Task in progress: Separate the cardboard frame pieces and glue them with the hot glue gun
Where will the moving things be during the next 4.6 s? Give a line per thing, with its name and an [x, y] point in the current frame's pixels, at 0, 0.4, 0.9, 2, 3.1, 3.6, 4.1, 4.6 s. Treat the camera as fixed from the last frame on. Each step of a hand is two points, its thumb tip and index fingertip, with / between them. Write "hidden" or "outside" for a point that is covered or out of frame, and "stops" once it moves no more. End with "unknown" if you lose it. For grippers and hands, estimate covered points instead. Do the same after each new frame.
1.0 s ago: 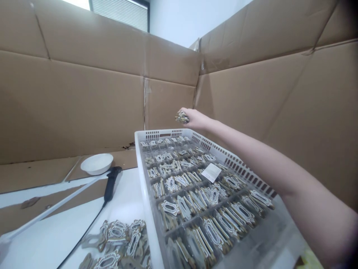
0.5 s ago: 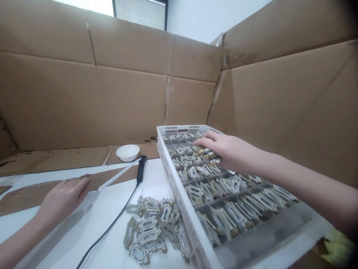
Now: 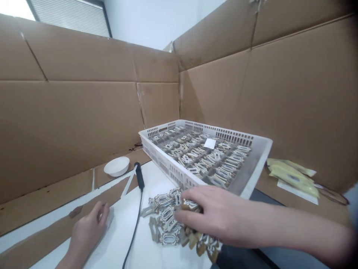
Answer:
handful of cardboard frame pieces: [196, 228] [169, 216] [167, 211] hidden hidden hidden hidden hidden
pile of cardboard frame pieces: [166, 218] [166, 218] [166, 218] [171, 220] [163, 223] [170, 223] [160, 224] [150, 226]
black hot glue gun: [139, 175] [139, 175] [139, 175] [139, 175] [135, 174] [78, 185] outside outside
left hand: [107, 208]/[105, 209] [107, 210]/[105, 212] [109, 210]/[107, 211] [110, 211]/[108, 214] [141, 181]/[138, 180] [83, 199]/[88, 197] outside outside
right hand: [197, 215]/[178, 215] [178, 213]/[160, 202] [172, 214]/[159, 198] [170, 235]/[170, 197] [169, 261]/[162, 199] [179, 240]/[168, 198] unknown

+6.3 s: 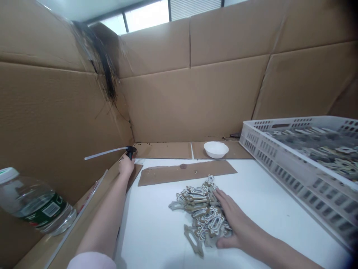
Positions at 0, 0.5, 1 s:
left hand: [135, 158]/[128, 157] [140, 170]/[134, 170] [184, 200]/[176, 189]
right hand: [218, 245]/[215, 193] [215, 191]/[211, 166] [205, 192]/[200, 181]

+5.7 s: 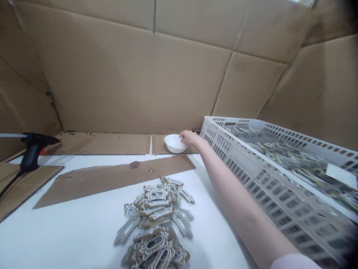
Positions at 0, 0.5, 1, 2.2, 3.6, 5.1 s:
right hand: [179, 141]/[180, 138] [177, 142]/[177, 140] [177, 142]/[176, 140] [181, 133]/[180, 132] stops

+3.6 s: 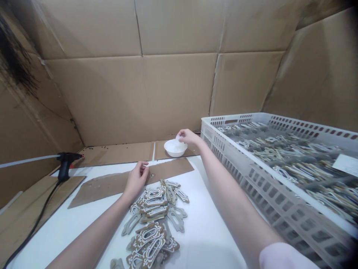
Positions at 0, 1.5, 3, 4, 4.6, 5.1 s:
small white wad: [178, 140] [178, 144] [144, 173] [151, 168] [145, 176] [145, 175]
left hand: [149, 167]/[149, 165] [149, 167]/[149, 165] [141, 171]/[140, 170] [144, 175]/[144, 172] [142, 174]/[141, 177] [139, 173]/[140, 173]
right hand: [177, 139]/[176, 138] [176, 140]/[176, 140] [144, 174]/[139, 170] [153, 170]/[147, 166] [147, 174]/[141, 174] [147, 175]/[143, 174]

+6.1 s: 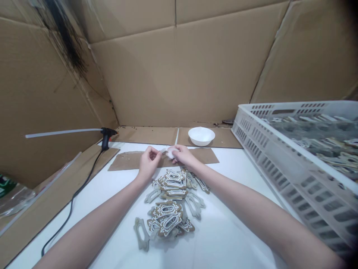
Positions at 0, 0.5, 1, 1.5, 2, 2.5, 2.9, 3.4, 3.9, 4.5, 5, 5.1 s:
small white wad: [171, 152] [179, 149] [178, 149] [178, 148] [178, 148] [173, 153] [173, 155] stops
left hand: [162, 153]/[159, 155] [175, 172]/[173, 174] [178, 167]/[178, 169] [162, 159]/[162, 163] [159, 157]/[161, 159] [164, 160]/[164, 160] [163, 161]/[165, 160] [162, 160]/[165, 160] [164, 161]/[164, 162] [166, 163]/[166, 164] stops
right hand: [173, 153]/[168, 151] [181, 147]/[177, 145] [181, 147]/[176, 144] [180, 147]/[176, 145] [181, 147]/[176, 145] [176, 151]/[171, 150] [175, 154]/[169, 153] stops

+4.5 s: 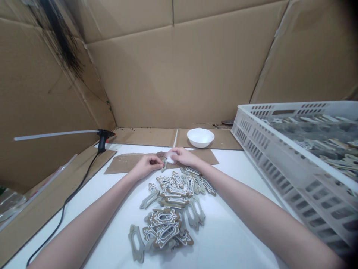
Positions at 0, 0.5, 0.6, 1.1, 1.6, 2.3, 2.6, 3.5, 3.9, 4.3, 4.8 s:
small white wad: [170, 158] [170, 158] [169, 158] [170, 158] [174, 151] [175, 154] [176, 153] [172, 158] [169, 161] [175, 157] [175, 158]
cardboard frame piece: [164, 164] [164, 165] [163, 165] [160, 159] [160, 158] [161, 158] [161, 158] hidden hidden hidden hidden
cardboard frame piece: hidden hidden hidden hidden hidden [169, 180] [166, 169] [165, 159] [162, 160] [166, 162] [166, 162]
left hand: [164, 166]/[164, 167] [164, 165]/[164, 166] [164, 164]/[164, 167] [161, 167]/[159, 167] [157, 160]/[159, 162] [166, 181]/[170, 178] [165, 167]/[165, 168] [161, 160]/[163, 157] [158, 157]/[160, 159] [162, 165]/[164, 165] [163, 167]/[165, 168]
right hand: [172, 158]/[166, 157] [172, 158]/[166, 157] [172, 158]/[166, 157] [171, 158]/[166, 156] [175, 151]/[171, 149] [176, 151]/[173, 151] [174, 151]/[172, 152] [171, 155]/[165, 154] [168, 159]/[161, 159] [175, 154]/[169, 153] [173, 156]/[167, 155]

